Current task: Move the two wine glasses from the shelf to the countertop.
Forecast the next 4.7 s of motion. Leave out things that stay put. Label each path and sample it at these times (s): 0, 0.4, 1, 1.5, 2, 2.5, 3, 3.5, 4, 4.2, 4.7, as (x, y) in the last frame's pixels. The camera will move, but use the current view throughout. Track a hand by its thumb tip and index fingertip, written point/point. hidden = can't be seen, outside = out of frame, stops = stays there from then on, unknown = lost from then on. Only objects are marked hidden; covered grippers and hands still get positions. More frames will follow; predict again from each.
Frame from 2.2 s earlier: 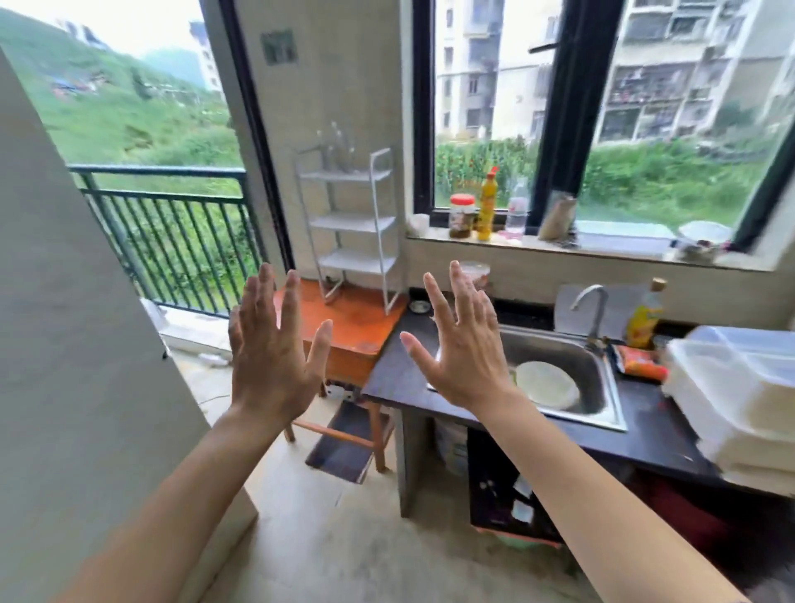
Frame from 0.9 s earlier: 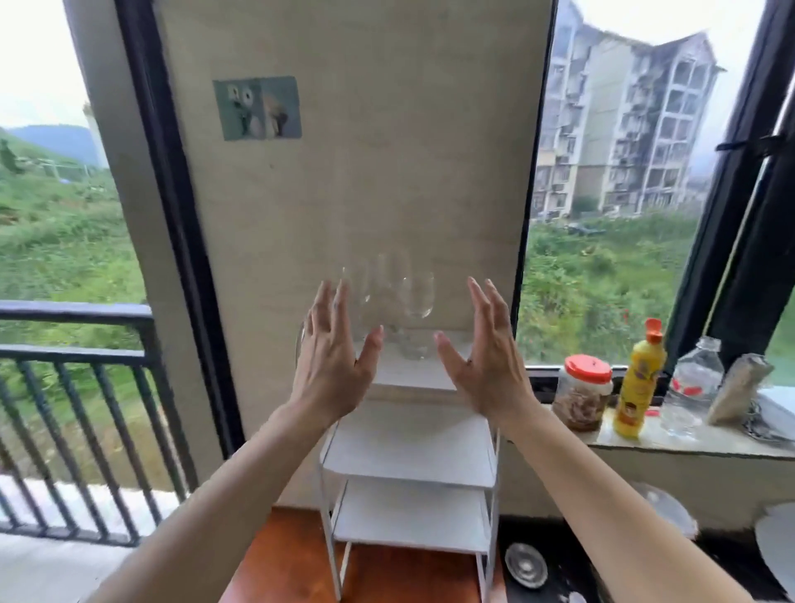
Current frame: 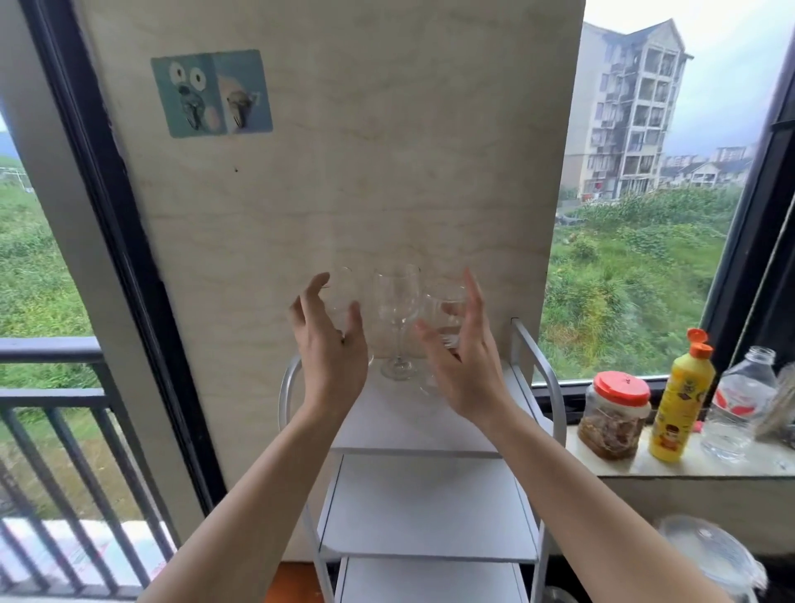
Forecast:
small clear wine glass: (347, 316) (335, 337) (694, 505) hidden hidden hidden hidden hidden hidden hidden hidden
small clear wine glass: (441, 336) (444, 354) outside hidden hidden hidden hidden hidden hidden hidden hidden
left hand: (353, 304)/(327, 274) (350, 325)/(321, 289) (754, 509)/(707, 430) unknown
right hand: (416, 319)/(469, 265) (420, 336)/(479, 274) outside unknown

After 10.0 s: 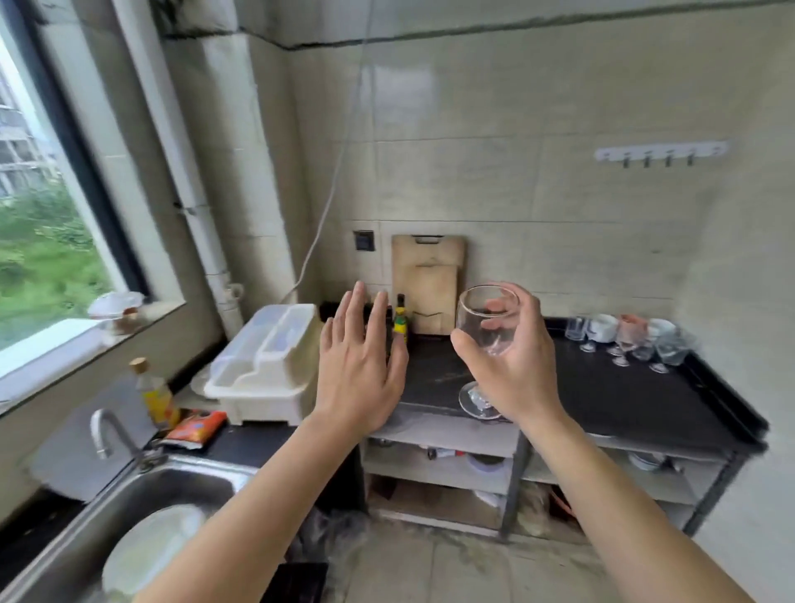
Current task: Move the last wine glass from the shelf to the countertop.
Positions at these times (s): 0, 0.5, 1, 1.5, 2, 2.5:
taller clear wine glass: (486, 342) (603, 287) (716, 272) (668, 281) (605, 321) (605, 341)
left hand: (398, 337)/(379, 297) (537, 277)/(525, 254) (644, 260)/(636, 244) (610, 298)/(599, 286) (579, 360)/(570, 355) (576, 367)/(569, 364)
right hand: (455, 334)/(493, 284) (581, 275)/(614, 250) (699, 257)/(738, 241) (658, 273)/(676, 261) (599, 313)/(611, 305) (598, 332)/(613, 324)

